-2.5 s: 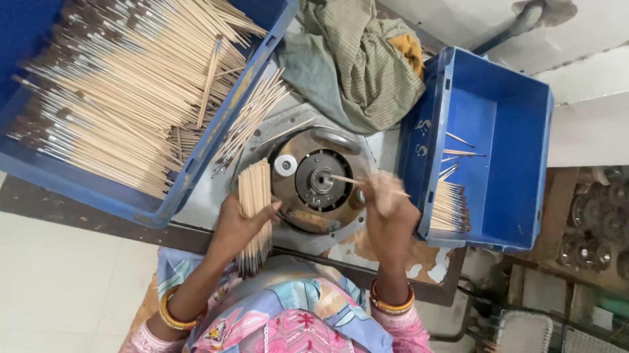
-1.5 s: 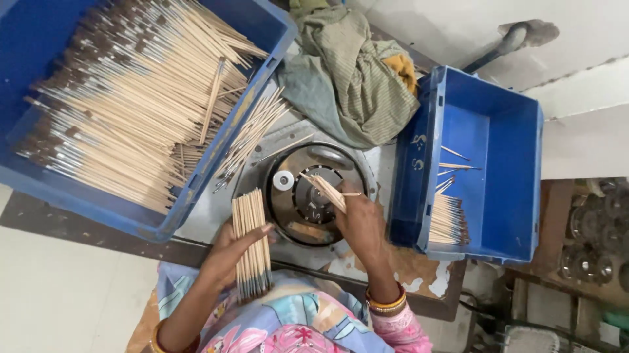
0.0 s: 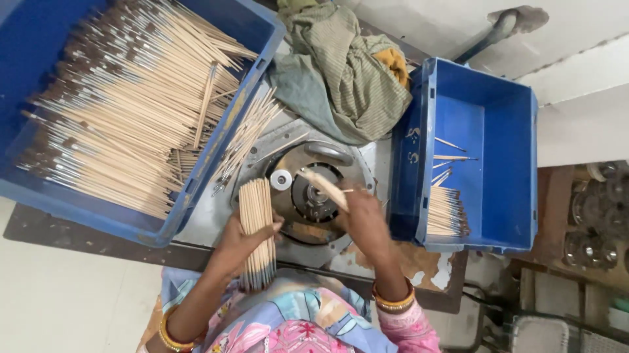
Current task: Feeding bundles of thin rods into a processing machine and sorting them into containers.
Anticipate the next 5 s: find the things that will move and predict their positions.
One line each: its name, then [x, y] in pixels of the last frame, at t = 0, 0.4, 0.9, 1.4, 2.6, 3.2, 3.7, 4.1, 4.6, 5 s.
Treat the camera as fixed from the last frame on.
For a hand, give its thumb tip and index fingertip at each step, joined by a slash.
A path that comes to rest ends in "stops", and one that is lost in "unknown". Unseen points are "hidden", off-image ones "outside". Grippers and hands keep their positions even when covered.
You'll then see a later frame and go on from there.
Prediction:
large bundle of wooden paintbrushes: [258, 233] [250, 240] [257, 248] [275, 225] [254, 240] [237, 239] [248, 238] [258, 240] [268, 239] [244, 236]
small bunch of wooden paintbrushes: [329, 190] [331, 191] [321, 192] [298, 230] [395, 245] [449, 174] [443, 180] stops
single wooden paintbrush: hidden [378, 214] [378, 214] [378, 214] [378, 214] [378, 214] [374, 223] [476, 213] [415, 198] [354, 183]
left hand: [278, 227]/[274, 218] [268, 236]/[265, 224] [270, 233]/[269, 219] [285, 241]/[287, 218] [270, 232]/[266, 224] [254, 231]/[248, 225] [264, 228]/[258, 221] [272, 235]/[273, 227] [282, 257]/[284, 225] [263, 232]/[259, 226]
right hand: [342, 200]/[348, 194] [324, 197]/[326, 186] [334, 199]/[336, 180] [299, 240]/[301, 220] [381, 236]/[383, 235] [452, 193]/[465, 178] [375, 213]/[384, 208] [484, 227]/[483, 215] [310, 231]/[308, 232] [384, 179]/[373, 184]

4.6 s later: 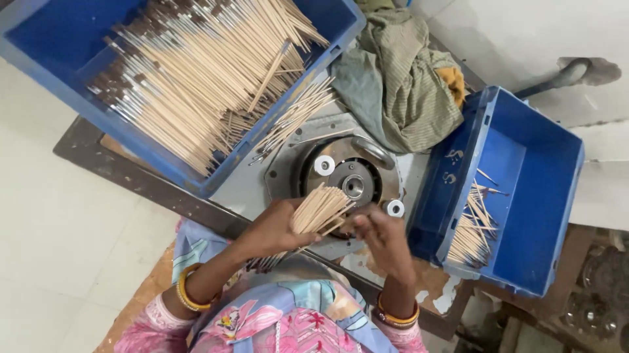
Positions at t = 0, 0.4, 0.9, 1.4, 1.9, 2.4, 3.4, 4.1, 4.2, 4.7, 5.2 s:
large bundle of wooden paintbrushes: [307, 221] [278, 214] [267, 219] [284, 205] [275, 208] [277, 208] [269, 215] [269, 210] [269, 213] [282, 202] [281, 211]
single wooden paintbrush: [458, 207] [408, 183] [366, 182] hidden hidden hidden hidden hidden hidden hidden hidden
small bunch of wooden paintbrushes: hidden hidden hidden hidden hidden [352, 179] [351, 180] [354, 179] [350, 180] [419, 208] [369, 189]
left hand: [319, 241]/[324, 210] [298, 214]/[292, 207] [282, 217]/[282, 210] [304, 213]/[299, 201] [292, 209]/[291, 203] [293, 207]/[294, 199] [286, 212]/[285, 205] [284, 204]/[285, 197] [283, 212]/[285, 202] [303, 203]/[298, 199] [300, 214]/[295, 204]
right hand: [348, 221]/[345, 222] [432, 183]/[417, 186] [358, 180]/[357, 180] [384, 206]/[377, 205] [352, 185]/[354, 187] [356, 190]/[358, 189] [357, 192]/[357, 181] [358, 192]/[360, 182] [354, 188]/[357, 181] [383, 206]/[378, 206] [359, 189]/[358, 185]

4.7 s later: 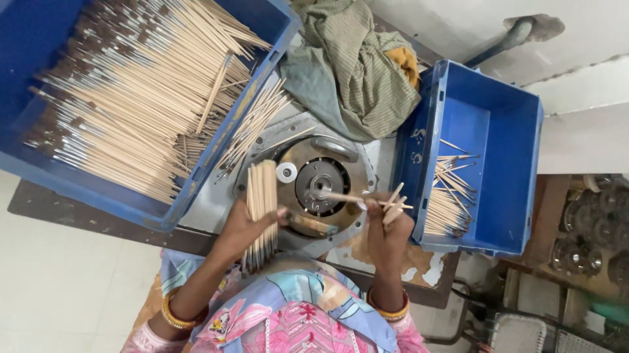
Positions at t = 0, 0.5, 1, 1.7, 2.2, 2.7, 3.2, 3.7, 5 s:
large bundle of wooden paintbrushes: [261, 214] [261, 223] [260, 230] [266, 235] [272, 230] [252, 228] [266, 222] [261, 226] [260, 226]
small bunch of wooden paintbrushes: [393, 207] [345, 193] [328, 184] [332, 183] [306, 212] [330, 186] [389, 210] [344, 196] [330, 187]
left hand: [282, 213]/[278, 209] [280, 224]/[276, 214] [271, 218]/[271, 208] [283, 224]/[279, 212] [293, 241]/[291, 226] [270, 225]/[266, 217] [286, 219]/[280, 208] [279, 231]/[280, 221] [276, 225]/[273, 216]
right hand: [359, 208]/[354, 209] [334, 194]/[333, 190] [341, 200]/[341, 181] [353, 202]/[351, 195] [321, 219]/[325, 201] [342, 202]/[345, 184] [354, 219]/[349, 212] [340, 205]/[336, 195] [344, 202]/[345, 181]

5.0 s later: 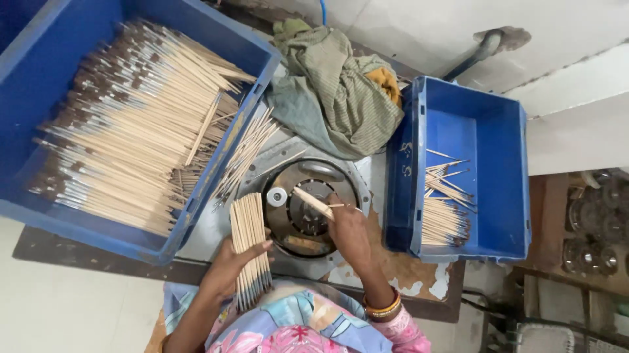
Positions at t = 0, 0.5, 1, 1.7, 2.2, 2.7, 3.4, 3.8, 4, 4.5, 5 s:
large bundle of wooden paintbrushes: [251, 248] [261, 250] [247, 251] [242, 256] [261, 246] [255, 248] [246, 254] [258, 249] [251, 253] [270, 254] [246, 255]
small bunch of wooden paintbrushes: [314, 203] [307, 234] [318, 202] [311, 206] [362, 220] [324, 209] [311, 206] [355, 223] [314, 207] [294, 246] [315, 207]
left hand: [266, 245]/[263, 237] [281, 257]/[279, 237] [259, 247]/[260, 238] [257, 250]/[253, 242] [282, 243]/[278, 235] [269, 248]/[270, 240] [257, 246]/[260, 240] [274, 247]/[272, 235] [262, 240]/[264, 232] [284, 267]/[284, 244] [259, 251]/[260, 240]
right hand: [330, 216]/[329, 196] [310, 254]/[308, 242] [325, 213]/[326, 203] [329, 215]/[328, 202] [338, 239]/[330, 228] [327, 219]/[323, 201] [327, 215]/[325, 205] [333, 246]/[328, 233] [332, 216]/[330, 200] [295, 261]/[296, 246] [328, 214]/[328, 200]

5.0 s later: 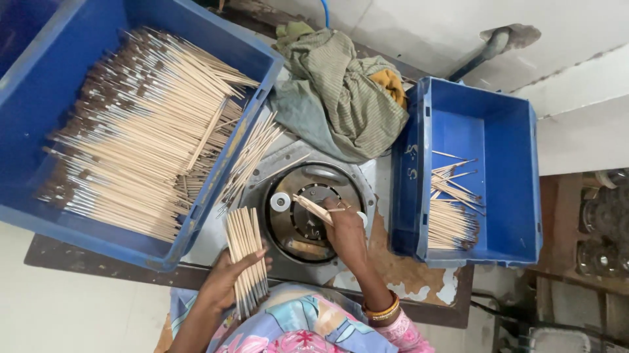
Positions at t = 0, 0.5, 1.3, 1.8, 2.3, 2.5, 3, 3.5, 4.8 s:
large bundle of wooden paintbrushes: [247, 259] [251, 248] [253, 245] [258, 254] [274, 257] [280, 258] [249, 260] [258, 248] [250, 260]
small bunch of wooden paintbrushes: [313, 209] [343, 211] [361, 214] [328, 220] [324, 242] [320, 260] [312, 210] [375, 228] [327, 209]
left hand: [260, 254]/[260, 243] [269, 244]/[267, 238] [270, 238]/[268, 238] [276, 257]/[278, 250] [291, 271]/[295, 247] [295, 276]/[299, 250] [260, 256]/[262, 247] [277, 247]/[276, 241] [264, 254]/[262, 246]
right hand: [327, 216]/[326, 202] [345, 216]/[350, 209] [342, 224]/[343, 208] [321, 220]/[322, 210] [309, 268]/[312, 252] [310, 274]/[308, 260] [326, 222]/[326, 208] [341, 236]/[335, 221] [326, 218]/[325, 209]

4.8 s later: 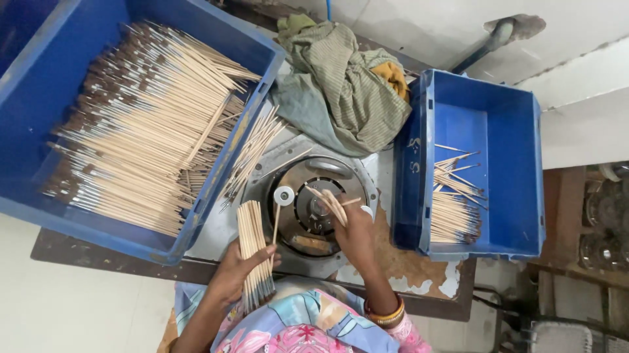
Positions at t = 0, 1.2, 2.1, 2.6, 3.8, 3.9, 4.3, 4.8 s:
large bundle of wooden paintbrushes: [255, 255] [261, 241] [261, 250] [270, 249] [267, 249] [266, 250] [275, 248] [259, 251]
small bunch of wooden paintbrushes: [332, 206] [355, 207] [319, 209] [315, 231] [324, 207] [323, 209] [313, 236] [319, 208]
left hand: [269, 250]/[267, 242] [278, 234]/[276, 228] [277, 244]/[278, 235] [289, 255]/[287, 240] [281, 245]/[283, 236] [277, 244]/[276, 235] [292, 260]/[291, 251] [272, 247]/[273, 238]
right hand: [331, 215]/[330, 206] [347, 219]/[348, 209] [344, 224]/[344, 211] [320, 233]/[323, 220] [346, 215]/[344, 197] [336, 219]/[338, 195] [322, 240]/[327, 220] [332, 218]/[333, 204]

